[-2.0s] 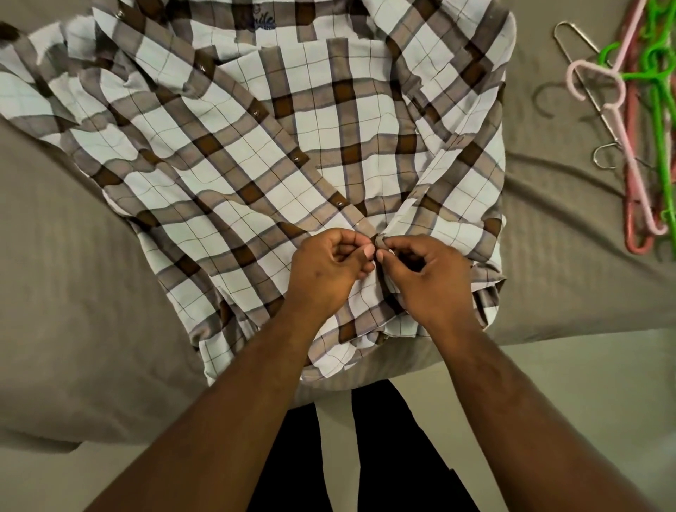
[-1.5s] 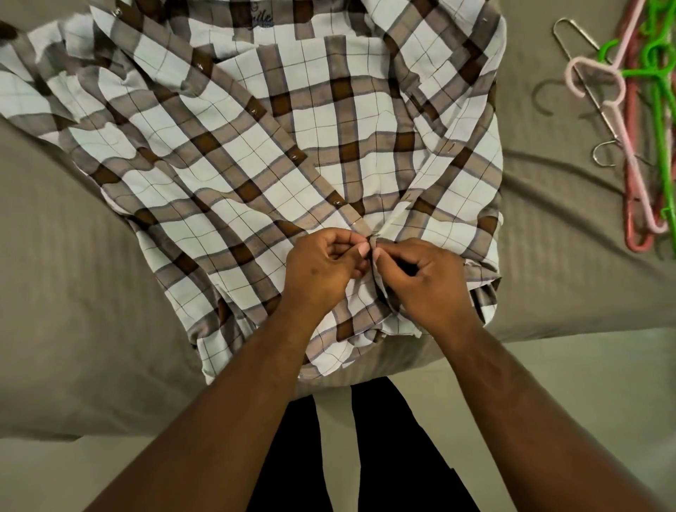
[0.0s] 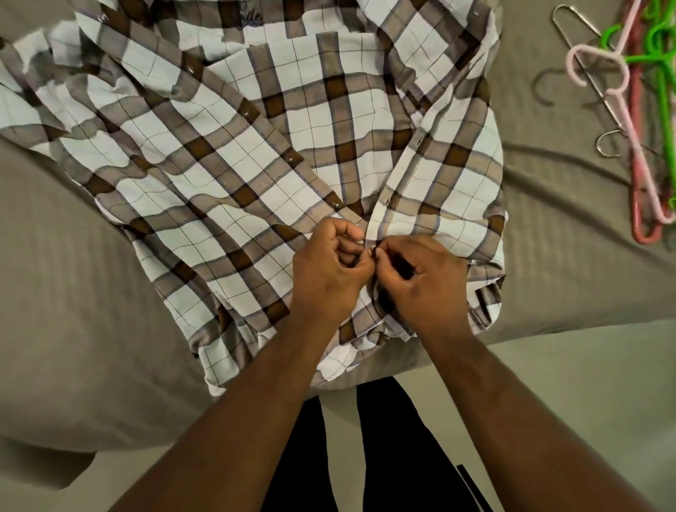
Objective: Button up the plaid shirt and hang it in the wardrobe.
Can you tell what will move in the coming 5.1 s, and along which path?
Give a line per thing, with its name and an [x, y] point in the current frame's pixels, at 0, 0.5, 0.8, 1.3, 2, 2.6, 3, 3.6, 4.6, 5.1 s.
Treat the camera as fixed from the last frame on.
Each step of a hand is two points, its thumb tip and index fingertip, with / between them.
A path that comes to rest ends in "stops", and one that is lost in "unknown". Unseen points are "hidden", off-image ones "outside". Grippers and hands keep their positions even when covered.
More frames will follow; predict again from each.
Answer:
brown and white plaid shirt: [312, 177] [309, 180] [311, 177] [307, 179] [302, 181] [301, 179] [304, 178] [300, 179] [290, 178] [288, 179]
left hand: [370, 253]/[358, 236] [359, 277]/[345, 259] [337, 230]/[333, 236] [327, 219]/[327, 218] [318, 213]/[323, 212] [319, 213]/[322, 209] [322, 214]/[323, 209] [329, 261]/[331, 265] [290, 191]/[285, 188] [287, 196]/[287, 192]
right hand: [383, 252]/[381, 247] [383, 214]/[389, 243] [369, 222]/[383, 234] [343, 221]/[341, 217] [342, 216]/[334, 215] [330, 219]/[333, 219] [335, 220]/[336, 222] [332, 195]/[354, 201] [310, 188]/[314, 190] [301, 200]/[301, 189]

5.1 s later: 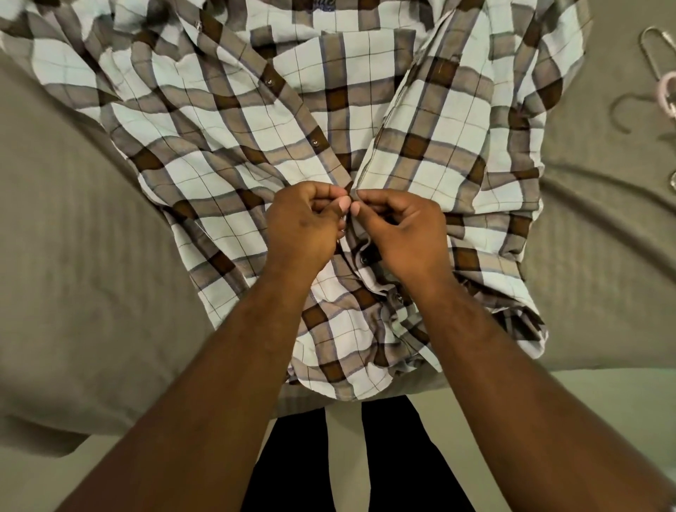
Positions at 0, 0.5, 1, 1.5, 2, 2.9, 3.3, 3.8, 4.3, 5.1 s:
brown and white plaid shirt: [346, 179] [345, 181] [342, 182] [342, 186] [341, 185] [338, 178] [335, 175] [329, 175] stops
left hand: [342, 197]/[342, 192] [332, 192]/[340, 196] [337, 202]/[334, 198] [335, 211]/[327, 189] [331, 213]/[315, 197] [318, 146]/[307, 139] [309, 141]/[308, 136] stops
right hand: [358, 203]/[359, 192] [355, 210]/[352, 205] [349, 215]/[349, 211] [352, 212]/[346, 219] [349, 208]/[344, 216] [350, 133]/[369, 154] [370, 121]/[374, 129] [328, 143]/[329, 133] [324, 143]/[325, 137] [319, 141]/[321, 142]

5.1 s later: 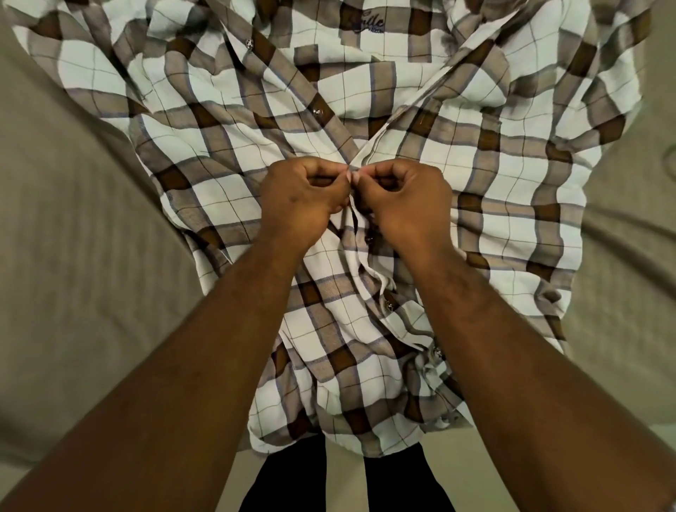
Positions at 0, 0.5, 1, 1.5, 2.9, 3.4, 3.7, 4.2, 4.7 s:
brown and white plaid shirt: [365, 209] [363, 214] [365, 234] [367, 241] [367, 235] [367, 238] [368, 236] [368, 237] [372, 244]
left hand: [348, 173]/[348, 169] [345, 185]/[343, 166] [347, 284]/[344, 269] [308, 218]/[308, 205] [335, 207]/[338, 202] [335, 208]/[342, 207] [343, 208]/[343, 208] [344, 221]/[343, 212] [361, 261]/[362, 259]
right hand: [360, 172]/[362, 172] [369, 188]/[358, 189] [359, 282]/[353, 289] [344, 198]/[367, 241] [358, 217]/[355, 214] [351, 224]/[353, 221] [347, 218]/[351, 223] [358, 221]/[355, 223] [353, 228]/[370, 252]

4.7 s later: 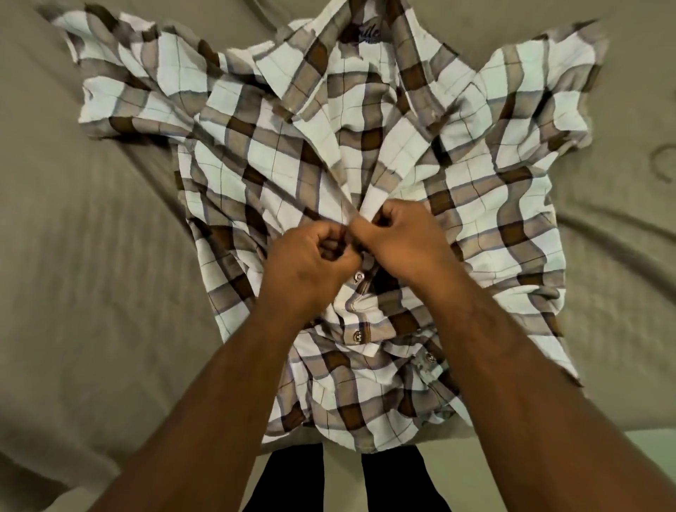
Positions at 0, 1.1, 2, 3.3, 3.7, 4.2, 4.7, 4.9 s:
brown and white plaid shirt: [368, 232] [379, 225] [379, 225] [379, 225] [367, 238] [361, 164] [334, 162] [333, 138]
pink plastic hanger: hidden outside outside outside outside outside [396, 81] [383, 89]
left hand: [356, 249]/[357, 246] [465, 204]/[468, 187] outside [322, 46]/[325, 50] [303, 105]/[287, 94] outside outside outside
right hand: [349, 216]/[365, 240] [613, 197]/[602, 205] outside outside outside outside [399, 25]/[395, 31] [360, 23]/[367, 43]

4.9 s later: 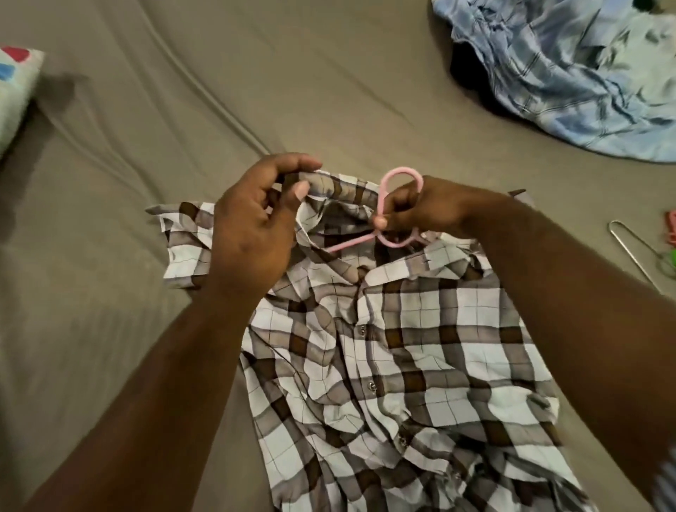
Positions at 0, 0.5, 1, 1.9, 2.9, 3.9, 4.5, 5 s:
brown and white plaid shirt: [380, 343] [386, 344] [381, 343] [377, 326] [380, 334] [376, 337] stops
pink plastic hanger: [393, 257] [359, 217] [354, 218] [360, 199] [357, 210] stops
left hand: [300, 182]/[315, 162] [341, 251]/[321, 198] [379, 356]/[379, 341] [387, 451]/[376, 446] [357, 289]/[359, 283] [354, 281]/[358, 281] [353, 287]/[359, 287] [360, 284]/[358, 284]
right hand: [376, 223]/[380, 229] [345, 153]/[363, 142] [352, 159]/[356, 170] [349, 130]/[342, 128] [369, 292]/[370, 296] [376, 293]/[377, 284] [371, 296]/[371, 292] [367, 296]/[367, 292]

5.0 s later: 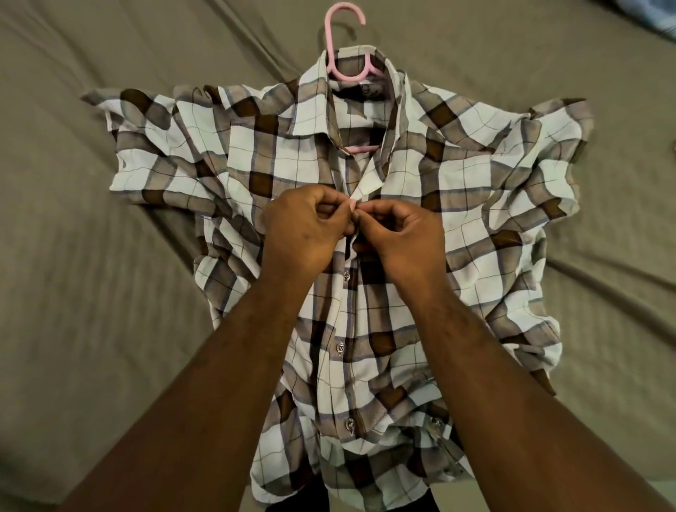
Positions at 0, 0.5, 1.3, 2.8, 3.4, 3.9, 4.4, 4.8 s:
right hand: [358, 214]/[359, 209] [363, 207]/[357, 210] [388, 91]/[391, 131] unknown

